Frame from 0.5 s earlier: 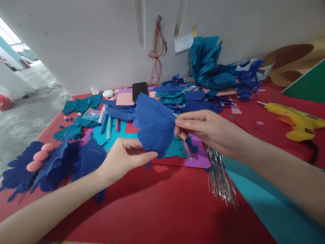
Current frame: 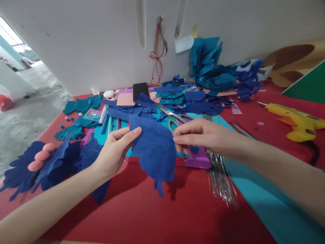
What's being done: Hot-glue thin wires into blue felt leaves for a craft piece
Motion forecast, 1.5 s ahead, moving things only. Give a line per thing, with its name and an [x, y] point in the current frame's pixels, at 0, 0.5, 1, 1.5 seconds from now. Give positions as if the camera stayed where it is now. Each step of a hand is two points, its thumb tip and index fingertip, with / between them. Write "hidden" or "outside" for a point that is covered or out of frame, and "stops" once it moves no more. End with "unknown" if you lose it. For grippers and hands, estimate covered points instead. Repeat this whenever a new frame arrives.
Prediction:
left hand: [145, 129]/[143, 138] [147, 133]/[143, 140] [145, 134]/[136, 145] [141, 128]/[143, 134]

